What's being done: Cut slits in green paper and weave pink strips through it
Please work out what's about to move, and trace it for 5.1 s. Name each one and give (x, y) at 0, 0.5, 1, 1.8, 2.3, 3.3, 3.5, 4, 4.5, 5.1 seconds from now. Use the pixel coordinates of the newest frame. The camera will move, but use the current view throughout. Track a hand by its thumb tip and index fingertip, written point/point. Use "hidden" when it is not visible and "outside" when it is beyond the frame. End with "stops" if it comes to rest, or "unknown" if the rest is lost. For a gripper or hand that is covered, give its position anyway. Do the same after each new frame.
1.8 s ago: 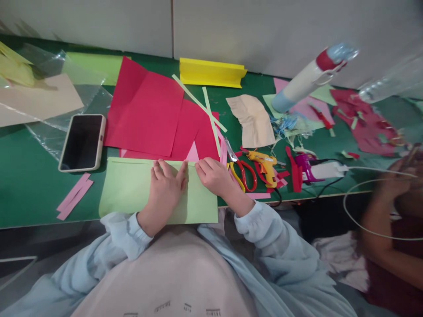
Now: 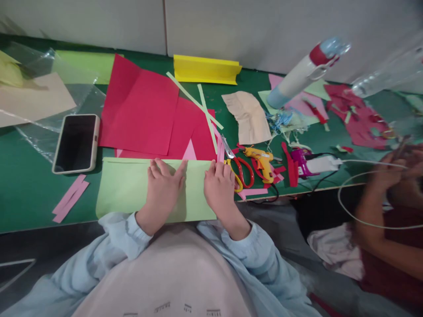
left hand: (180, 177)/(184, 160) (172, 175)/(172, 158) (144, 178)/(144, 160) (162, 178)/(154, 158) (146, 176)/(143, 157) (147, 177)/(148, 158) (146, 177)/(148, 158) (146, 177)/(144, 157) (145, 177)/(137, 155) (132, 197)/(138, 187)
right hand: (209, 172)/(211, 161) (194, 174)/(194, 161) (195, 174)/(194, 162) (195, 175)/(195, 162) (178, 174)/(175, 159) (194, 176)/(198, 160) (201, 175)/(204, 161) (203, 174)/(211, 162) (216, 168)/(216, 159) (164, 165)/(166, 163)

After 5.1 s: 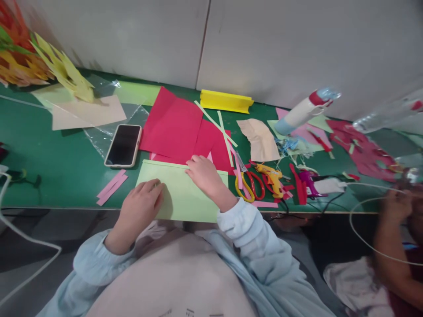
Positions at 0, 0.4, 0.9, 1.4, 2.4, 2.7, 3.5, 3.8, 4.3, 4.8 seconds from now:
light green paper sheet: (181, 191) (179, 192) (179, 197) (183, 196) (175, 207) (178, 206) (182, 203) (176, 201) (175, 202) (179, 198)
left hand: (160, 192)/(164, 186) (144, 173)/(135, 159) (143, 163)/(141, 178) (154, 169)/(157, 181) (153, 179)/(148, 184) (155, 180)/(151, 166) (139, 174)/(139, 176) (143, 171)/(143, 174) (145, 168)/(145, 170) (149, 174)/(148, 174)
right hand: (188, 170)/(189, 168) (193, 163)/(190, 166) (201, 168)/(195, 164) (159, 177)/(154, 161) (161, 182)/(151, 175) (161, 181)/(155, 183) (187, 172)/(194, 185) (178, 171)/(173, 163) (160, 180)/(165, 171) (162, 177)/(162, 177)

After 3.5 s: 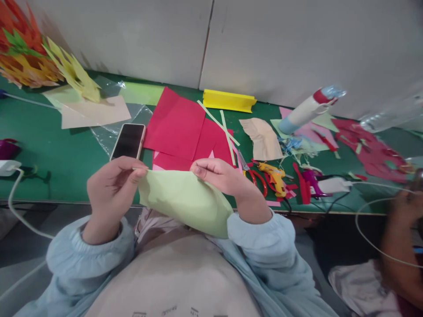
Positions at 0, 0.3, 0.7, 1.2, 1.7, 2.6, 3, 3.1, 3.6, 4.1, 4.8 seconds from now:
light green paper sheet: (184, 198) (179, 196) (178, 197) (181, 193) (179, 195) (168, 193) (159, 183) (156, 181) (156, 156) (167, 132) (186, 151)
left hand: (144, 169)/(143, 171) (147, 167)/(147, 170) (149, 164)/(149, 166) (153, 169)/(151, 170) (160, 167)/(159, 167) (142, 160)/(137, 161) (126, 149)/(123, 151) unknown
right hand: (190, 168)/(196, 181) (180, 167)/(176, 159) (163, 175)/(168, 167) (165, 173)/(166, 173) (162, 168)/(162, 172) (188, 172)/(190, 178) (204, 173)/(204, 177) (210, 173)/(210, 178) (239, 161)/(239, 166) (224, 169)/(224, 172) (202, 186)/(197, 180)

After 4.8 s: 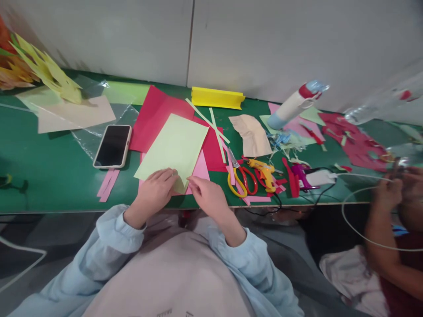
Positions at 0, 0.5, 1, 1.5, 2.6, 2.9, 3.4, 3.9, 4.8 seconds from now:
scissors with red and yellow handles: (237, 169) (237, 169) (237, 169) (238, 169) (250, 181) (258, 186) (279, 183) (258, 182) (284, 198)
pink paper strip: (230, 166) (230, 166) (230, 166) (230, 166) (235, 162) (241, 168) (249, 173) stops
left hand: (170, 184)/(179, 177) (176, 190)/(183, 183) (185, 193)/(193, 186) (185, 192)/(192, 188) (202, 177)/(195, 186) (198, 181)/(197, 187) (198, 181)/(197, 187) (198, 179)/(194, 185) (233, 176)/(229, 180)
right hand: (191, 186)/(186, 181) (200, 186)/(195, 184) (201, 186)/(198, 183) (240, 183)/(246, 177) (244, 192)/(258, 176) (252, 200)/(272, 181) (263, 198)/(289, 176) (240, 200)/(251, 175) unknown

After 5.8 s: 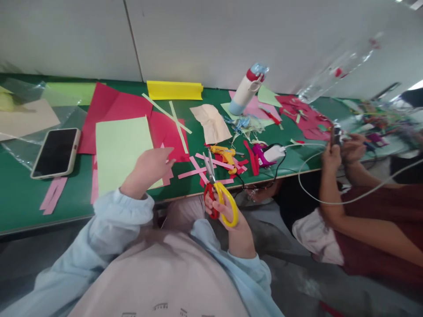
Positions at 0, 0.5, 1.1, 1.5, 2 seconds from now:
light green paper sheet: (126, 156) (126, 158) (121, 163) (127, 188) (114, 196)
scissors with red and yellow handles: (202, 177) (173, 174) (159, 174) (174, 197) (180, 217)
left hand: (174, 160)/(173, 152) (144, 186)/(148, 179) (144, 207)/(148, 205) (162, 216)/(167, 230) (154, 209)/(152, 230)

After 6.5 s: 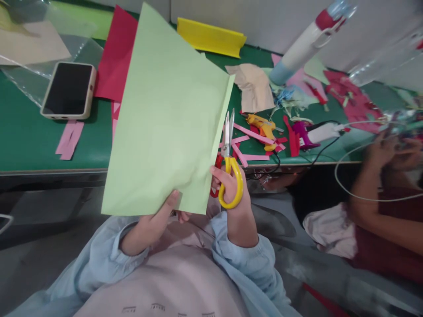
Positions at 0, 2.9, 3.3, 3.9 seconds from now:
light green paper sheet: (167, 128) hidden (128, 136) (128, 140)
scissors with red and yellow handles: (227, 160) (199, 193) stops
right hand: (210, 166)/(217, 161) (194, 198)/(188, 191) (192, 199)/(188, 192) (195, 198)/(189, 193)

